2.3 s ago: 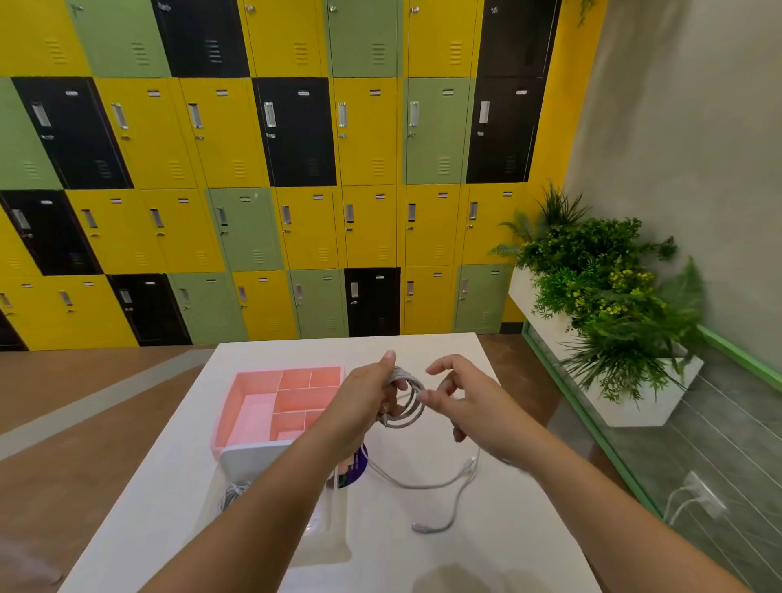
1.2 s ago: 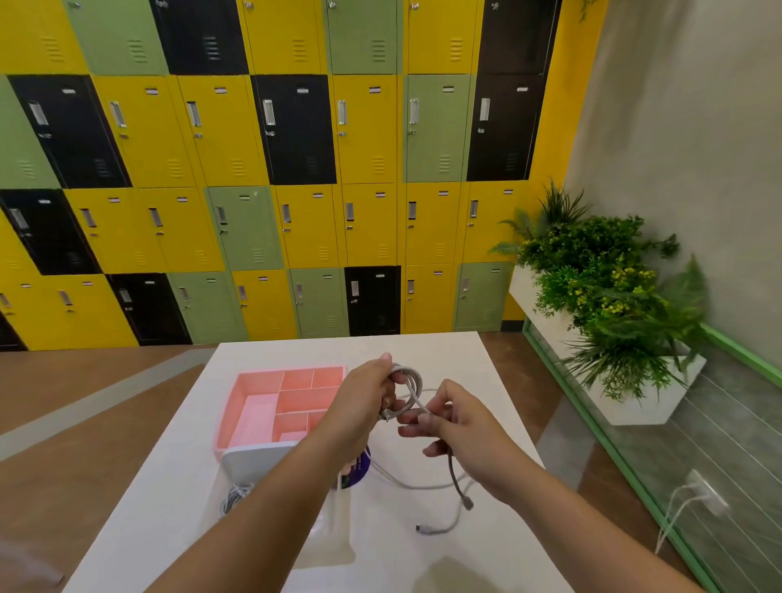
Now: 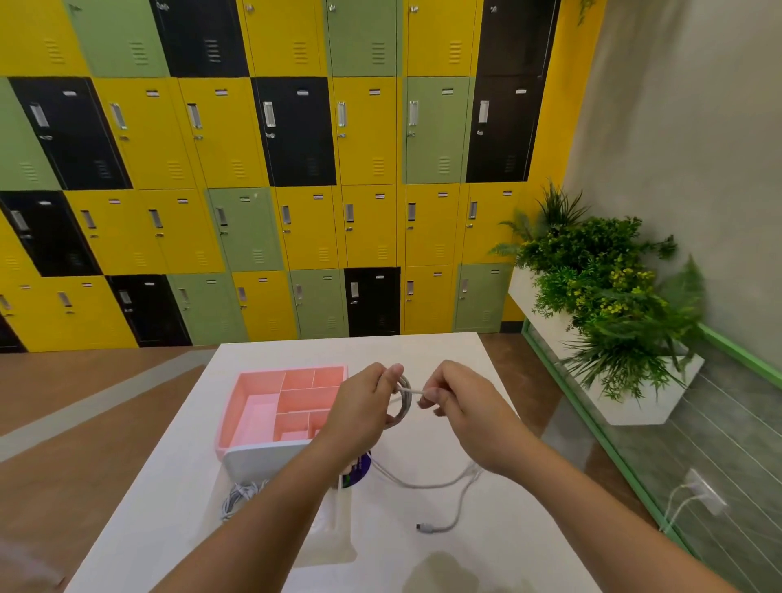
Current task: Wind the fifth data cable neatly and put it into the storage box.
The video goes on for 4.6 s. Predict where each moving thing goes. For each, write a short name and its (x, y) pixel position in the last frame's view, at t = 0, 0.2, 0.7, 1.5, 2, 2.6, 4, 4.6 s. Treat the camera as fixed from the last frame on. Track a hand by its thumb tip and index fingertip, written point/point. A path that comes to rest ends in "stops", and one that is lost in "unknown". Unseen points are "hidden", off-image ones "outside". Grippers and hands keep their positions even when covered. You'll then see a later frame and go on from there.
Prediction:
coiled white data cable: (402, 400) (405, 401) (413, 393) (426, 395) (427, 399) (413, 407) (424, 419) (425, 413)
left hand: (395, 360)/(401, 386) (403, 360)/(403, 391) (412, 361)/(416, 378) (423, 374)/(434, 363) (420, 370)/(415, 380) (413, 373)/(421, 393) (416, 432)/(417, 394) (404, 420)/(411, 386)
right hand: (430, 384)/(427, 398) (444, 362)/(441, 372) (459, 356)/(457, 365) (431, 398)/(426, 400) (431, 388)/(440, 369) (425, 407)/(418, 396) (441, 392)/(436, 405) (436, 392)/(432, 407)

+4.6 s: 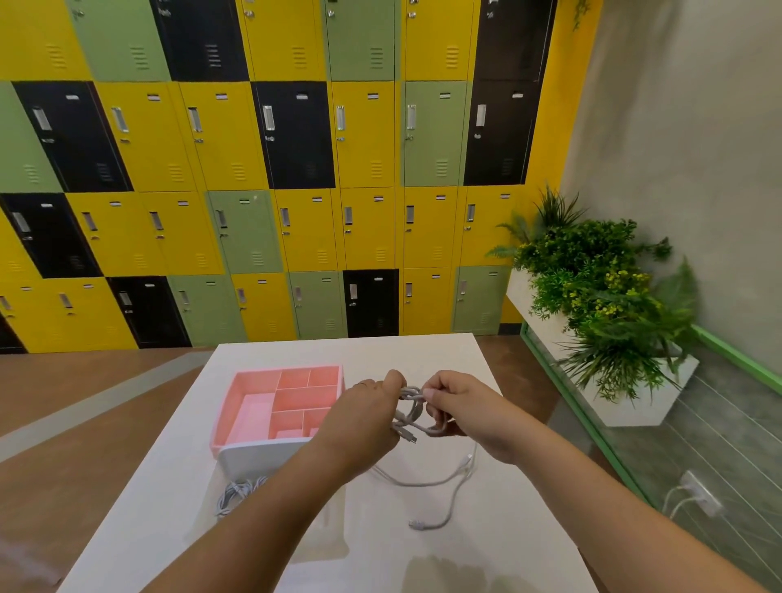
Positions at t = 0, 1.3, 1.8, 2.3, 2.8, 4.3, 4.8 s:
coiled white data cable: (414, 410) (402, 412) (409, 415) (405, 420) (405, 408) (418, 430) (411, 433)
left hand: (394, 416)/(401, 383) (389, 381)/(395, 404) (419, 386)/(407, 404) (410, 398)/(403, 409) (408, 378)/(393, 404) (397, 406)/(414, 384) (393, 407)/(391, 411)
right hand: (425, 389)/(420, 403) (420, 385)/(413, 382) (417, 392)/(417, 400) (417, 394)/(418, 395) (430, 376)/(427, 378) (416, 403)/(412, 327) (414, 414)/(403, 362)

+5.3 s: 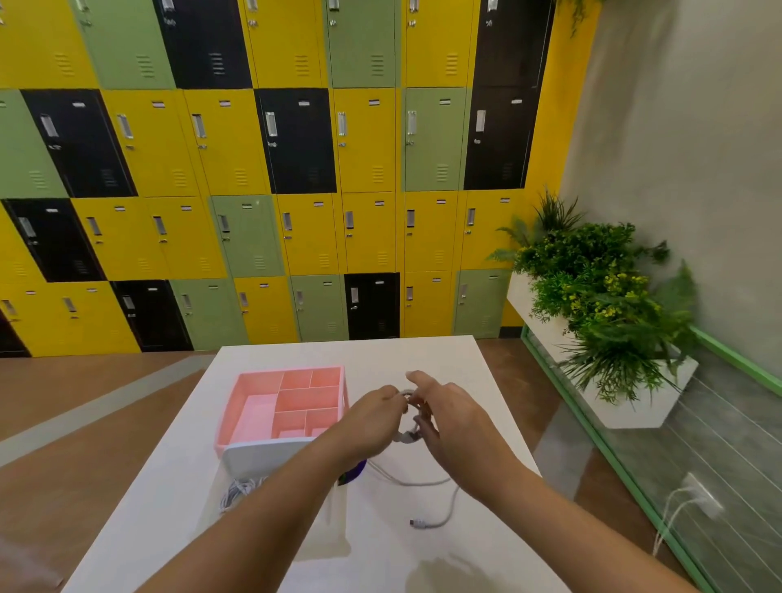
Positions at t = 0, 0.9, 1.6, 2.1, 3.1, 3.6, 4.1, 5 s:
coiled white data cable: (409, 416) (408, 430) (411, 410) (403, 408) (408, 395) (411, 396) (406, 402) (401, 402)
left hand: (397, 396)/(404, 408) (406, 414)/(394, 422) (404, 380)/(403, 407) (403, 387)/(394, 409) (409, 384)/(391, 391) (405, 382)/(387, 367) (405, 379)/(410, 391) (395, 391)/(400, 384)
right hand: (414, 418)/(402, 373) (430, 406)/(424, 403) (430, 396)/(414, 404) (412, 408)/(415, 394) (418, 402)/(425, 385) (423, 397)/(424, 383) (423, 401)/(425, 383) (418, 399)/(413, 398)

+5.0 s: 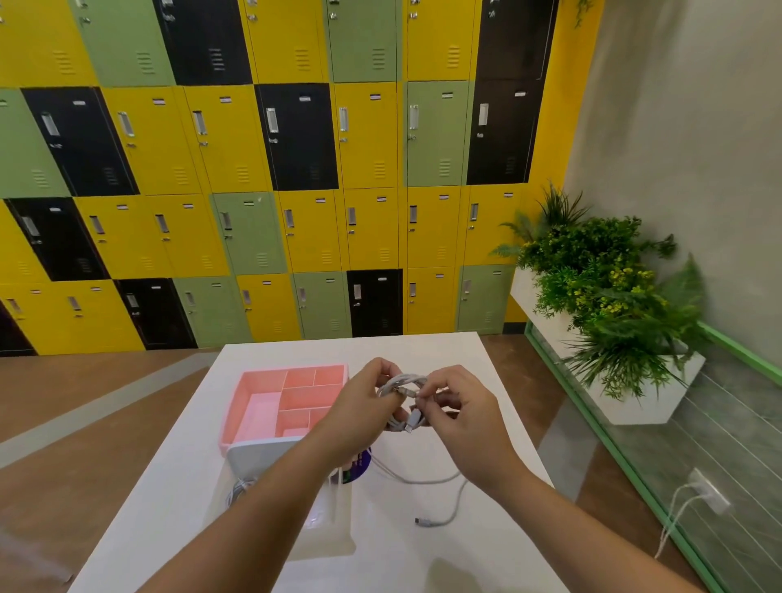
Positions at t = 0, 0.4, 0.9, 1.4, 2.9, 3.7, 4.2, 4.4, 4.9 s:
coiled white data cable: (406, 401) (410, 400) (410, 398) (407, 410) (415, 406) (418, 416) (407, 413) (386, 425) (309, 433)
left hand: (400, 390)/(404, 384) (410, 386)/(407, 374) (393, 364)/(400, 385) (405, 382)/(408, 380) (397, 378)/(404, 383) (403, 402)/(410, 379) (390, 402)/(394, 396) (363, 411)/(377, 416) (298, 427)/(301, 434)
right hand: (423, 399)/(417, 397) (425, 389)/(434, 378) (402, 404)/(408, 374) (410, 407)/(401, 378) (411, 402)/(419, 387) (415, 410)/(420, 403) (403, 409)/(410, 401) (390, 420)/(392, 413) (316, 434)/(321, 424)

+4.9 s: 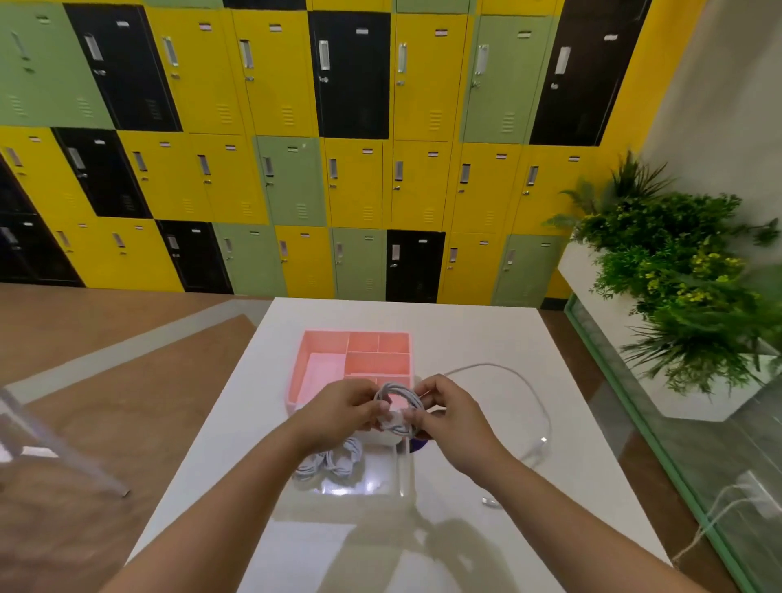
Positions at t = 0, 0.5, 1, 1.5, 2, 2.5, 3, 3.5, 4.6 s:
coiled white data cable: (398, 410) (366, 437) (382, 458) (377, 463) (378, 467) (373, 469) (372, 468) (371, 464) hidden
left hand: (387, 402)/(388, 409) (359, 422)/(361, 437) (329, 456)/(347, 443) (330, 460)/(349, 441) (332, 463)/(348, 440) (333, 465)/(347, 442) (333, 465)/(347, 443) (331, 466)/(344, 440) (315, 463)/(327, 454)
right hand: (407, 413)/(413, 402) (373, 448)/(359, 414) (374, 468)/(377, 447) (373, 470)/(384, 444) (369, 469)/(390, 449) (381, 494)/(377, 466) (369, 486)/(378, 463) (365, 467)/(373, 440) (344, 467)/(341, 433)

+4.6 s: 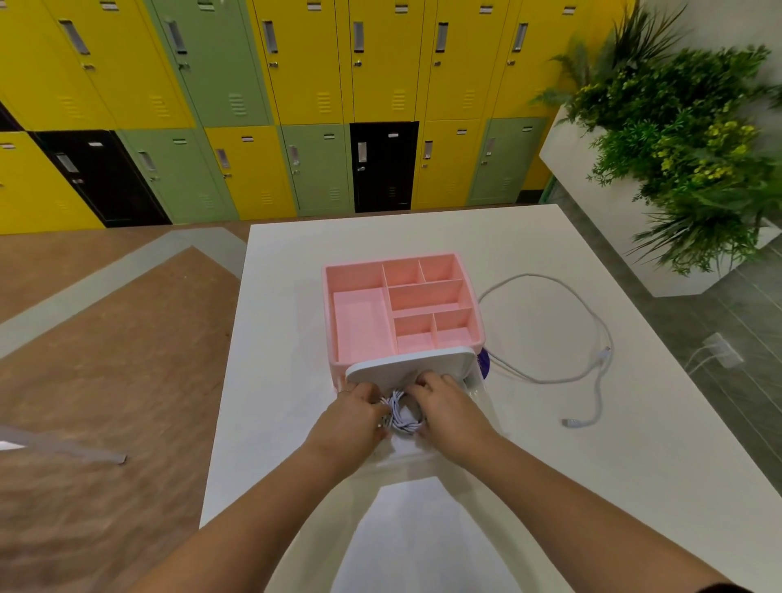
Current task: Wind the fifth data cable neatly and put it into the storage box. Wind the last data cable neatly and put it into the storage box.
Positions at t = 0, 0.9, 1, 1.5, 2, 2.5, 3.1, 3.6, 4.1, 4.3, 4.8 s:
long white data cable: (547, 335) (547, 335) (547, 335) (546, 329) (556, 338) (562, 347) (576, 362) (655, 370) (702, 351) (717, 346) (746, 259)
left hand: (384, 424)/(391, 409) (556, 419)/(557, 417) (575, 415)/(575, 411) (600, 411)/(590, 398) (583, 389)/(580, 392) (558, 394)/(567, 391) (532, 383)/(549, 371) (613, 345)/(598, 367) (662, 260)/(657, 303) (659, 227)/(660, 266) (728, 216)/(708, 257)
right hand: (417, 421)/(403, 383) (601, 408)/(591, 397) (612, 403)/(603, 391) (630, 382)/(604, 363) (635, 382)/(633, 385) (644, 379)/(638, 390) (665, 375)/(675, 391) (734, 302)/(715, 309) outside outside outside

